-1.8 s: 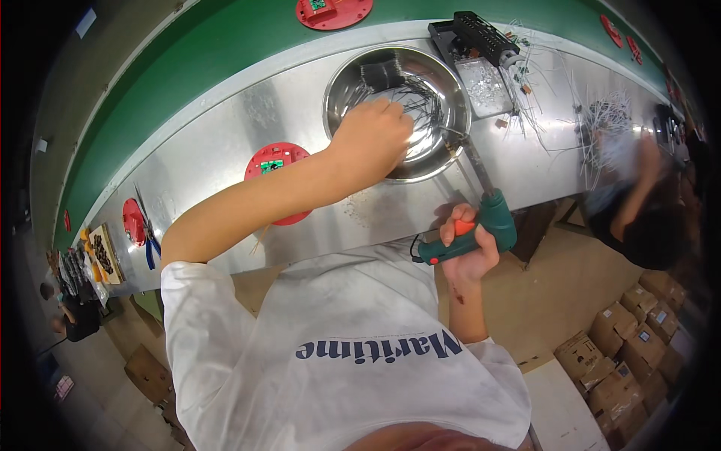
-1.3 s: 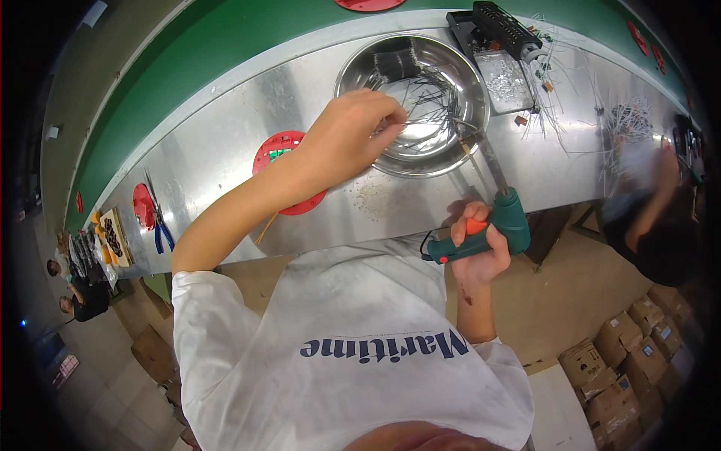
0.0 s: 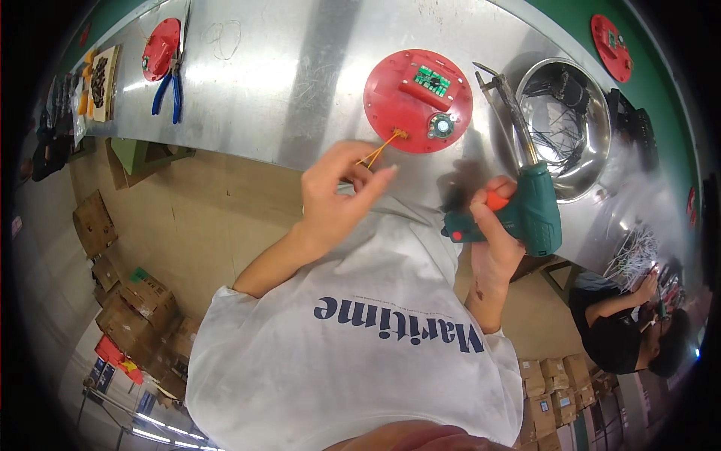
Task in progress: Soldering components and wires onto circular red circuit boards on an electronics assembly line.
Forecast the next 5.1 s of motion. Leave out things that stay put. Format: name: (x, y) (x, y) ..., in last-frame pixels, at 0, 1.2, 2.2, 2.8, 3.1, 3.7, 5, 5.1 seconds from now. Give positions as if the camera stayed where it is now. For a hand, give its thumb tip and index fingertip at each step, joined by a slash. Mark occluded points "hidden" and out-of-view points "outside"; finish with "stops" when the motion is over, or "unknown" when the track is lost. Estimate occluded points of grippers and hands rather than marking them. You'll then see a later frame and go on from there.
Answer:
green soldering gun: (534, 206) (496, 171) (501, 169) (517, 171) (505, 176) (501, 174) (499, 162) (502, 161)
left hand: (388, 173)/(389, 162) (414, 196)/(422, 186) (416, 188)/(423, 181) (417, 189)/(422, 184) (412, 191)/(420, 186) (417, 193)/(425, 187) (412, 189)/(420, 180) (413, 188)/(422, 178)
right hand: (474, 208)/(505, 183) (435, 182)/(455, 158) (443, 177)/(462, 157) (464, 176)/(482, 155) (444, 184)/(469, 154) (448, 183)/(463, 159) (440, 178)/(461, 152) (441, 176)/(463, 151)

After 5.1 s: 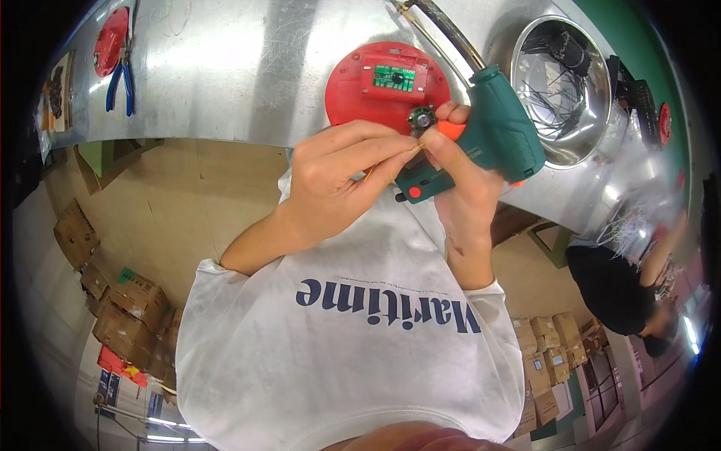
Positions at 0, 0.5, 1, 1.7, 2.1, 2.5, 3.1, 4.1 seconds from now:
green soldering gun: (500, 122) (530, 145) (518, 199) (517, 199) (515, 205) (544, 214) (573, 240) (568, 232)
red disc with circuit board: (388, 95) (388, 95) (393, 97) (394, 97) (394, 96) (394, 96) (397, 95) outside
left hand: (398, 154)/(409, 143) (386, 124)/(389, 113) (390, 107)/(389, 103) (389, 105)/(387, 105) (389, 103)/(387, 103) (387, 104)/(385, 104) (384, 106)/(380, 106) outside
right hand: (430, 139)/(454, 111) (483, 151)/(488, 127) (476, 209)/(483, 185) (482, 203)/(480, 188) (470, 214)/(477, 197) (519, 225)/(522, 181) (564, 242)/(559, 222) (560, 233)/(554, 216)

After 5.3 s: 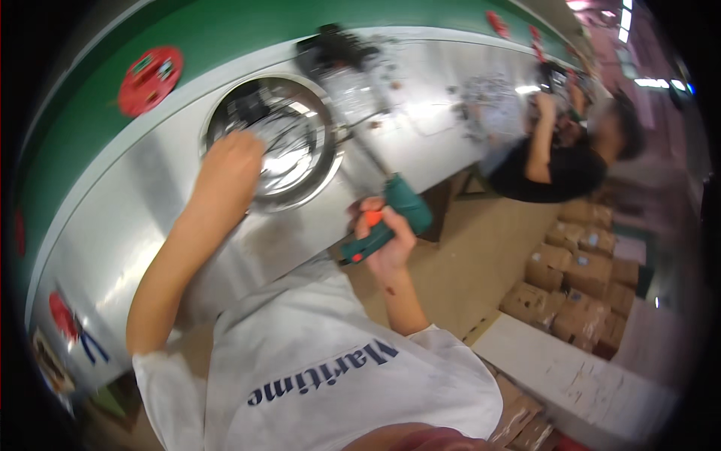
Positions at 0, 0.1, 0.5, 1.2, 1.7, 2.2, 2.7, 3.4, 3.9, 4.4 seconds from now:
green soldering gun: (403, 204) (400, 204) (400, 205) (399, 208) (380, 219) (309, 223) (363, 199) (308, 222) (275, 241) (236, 248)
short black wire: hidden hidden hidden (272, 163) (285, 226) (265, 261) hidden hidden hidden hidden
left hand: (247, 168)/(254, 159) (253, 163)/(257, 156) (261, 166)/(262, 161) (266, 175)/(264, 165) (275, 237)/(272, 233) (262, 269)/(258, 266) (44, 181)/(32, 200) (184, 287)/(180, 254) (220, 321)/(213, 308) (222, 311)/(217, 304)
right hand: (389, 212)/(371, 207) (387, 213)/(371, 209) (387, 214)/(370, 210) (384, 216)/(368, 215) (345, 238)/(339, 217) (270, 256)/(273, 223) (326, 231)/(334, 197) (280, 266)/(276, 221) (262, 286)/(251, 250) (231, 294)/(218, 260)

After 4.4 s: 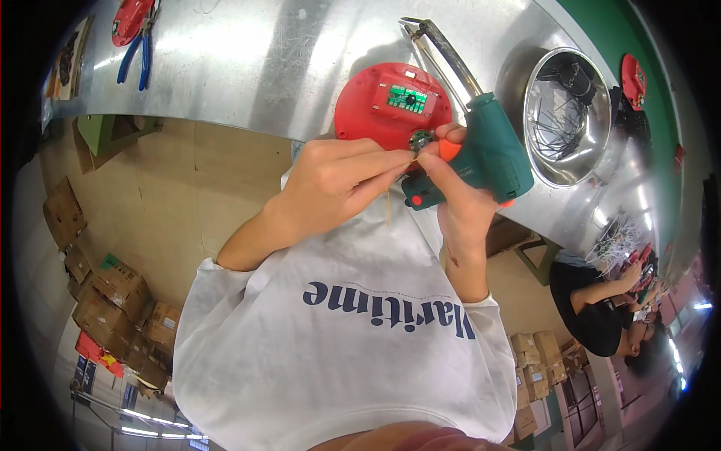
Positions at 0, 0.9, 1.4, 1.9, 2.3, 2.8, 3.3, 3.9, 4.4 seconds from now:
green soldering gun: (492, 147) (495, 140) (512, 159) (511, 218) (511, 219) (508, 224) (554, 251) (565, 254) (556, 250)
red disc with circuit board: (393, 114) (393, 114) (393, 114) (404, 115) (405, 115) (404, 114) (405, 114) (417, 114) (444, 67)
left hand: (395, 167)/(400, 157) (410, 171)/(416, 162) (394, 139)/(398, 130) (400, 128)/(395, 124) (400, 126)/(395, 124) (399, 126)/(393, 124) (396, 124)/(391, 124) (382, 126)/(384, 119) (385, 39)/(413, 5)
right hand: (425, 165)/(453, 128) (436, 153)/(453, 130) (465, 162)/(472, 140) (473, 221)/(475, 199) (472, 224)/(476, 206) (465, 226)/(472, 213) (534, 252)/(548, 219) (553, 253)/(549, 232) (544, 252)/(541, 233)

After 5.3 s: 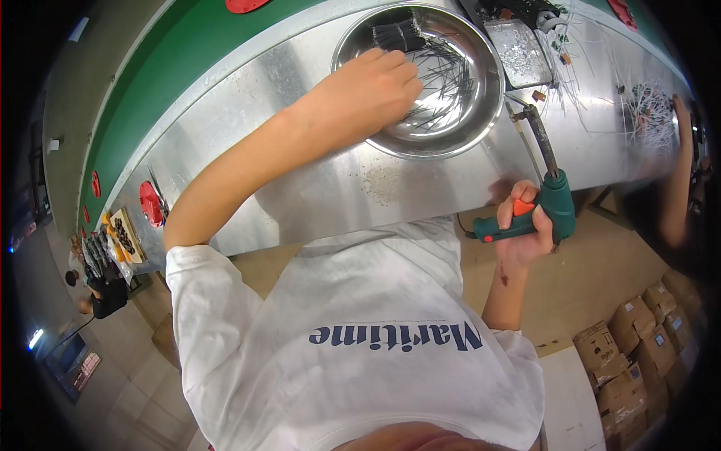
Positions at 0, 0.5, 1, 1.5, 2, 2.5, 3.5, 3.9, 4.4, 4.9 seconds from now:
green soldering gun: (554, 203) (553, 203) (554, 200) (554, 201) (554, 202) (555, 202) (554, 202) (552, 201) (524, 205) (444, 173)
bunch of short black wires: (444, 81) (444, 81) (442, 73) (439, 65) (431, 67) (427, 72) stops
left hand: (391, 101)/(395, 97) (394, 104)/(398, 100) (458, 96)/(449, 72) (416, 80)/(428, 63) (406, 80)/(410, 67) (394, 73)/(397, 66) (402, 94)/(396, 91) (404, 102)/(397, 94) (402, 185)/(402, 166) (373, 218)/(372, 209)
right hand: (539, 211)/(525, 195) (537, 209)/(524, 192) (539, 207)/(526, 189) (538, 209)/(523, 192) (538, 208)/(524, 190) (539, 208)/(525, 189) (538, 207)/(524, 190) (538, 207)/(524, 190) (490, 211)/(487, 192) (395, 196)/(406, 162)

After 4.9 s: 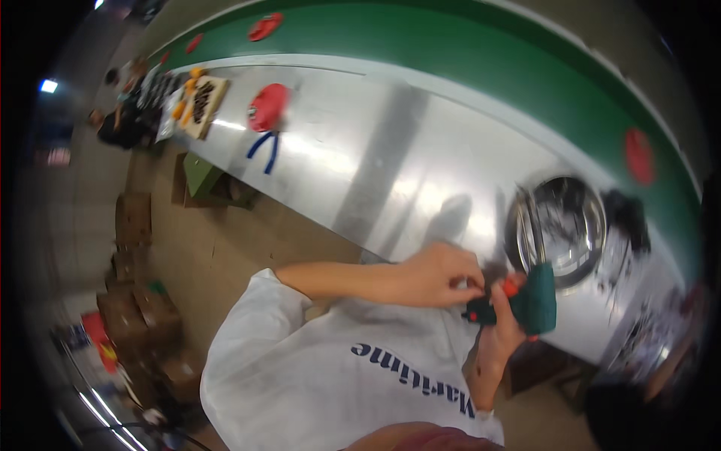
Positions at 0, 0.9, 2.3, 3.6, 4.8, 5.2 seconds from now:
green soldering gun: (536, 297) (556, 310) (525, 305) (504, 285) (491, 256) (490, 257)
red disc with circuit board: (266, 26) (266, 26) (424, 237) stops
left hand: (473, 294)/(475, 287) (314, 25)/(294, 25) (422, 232)/(442, 222) (418, 261)/(415, 257) (428, 276)/(433, 269) (428, 271)/(434, 264)
right hand: (496, 290)/(517, 274) (523, 302)/(536, 294) (484, 305)/(508, 288) (459, 297)/(481, 273) (452, 266)/(462, 250) (452, 266)/(462, 251)

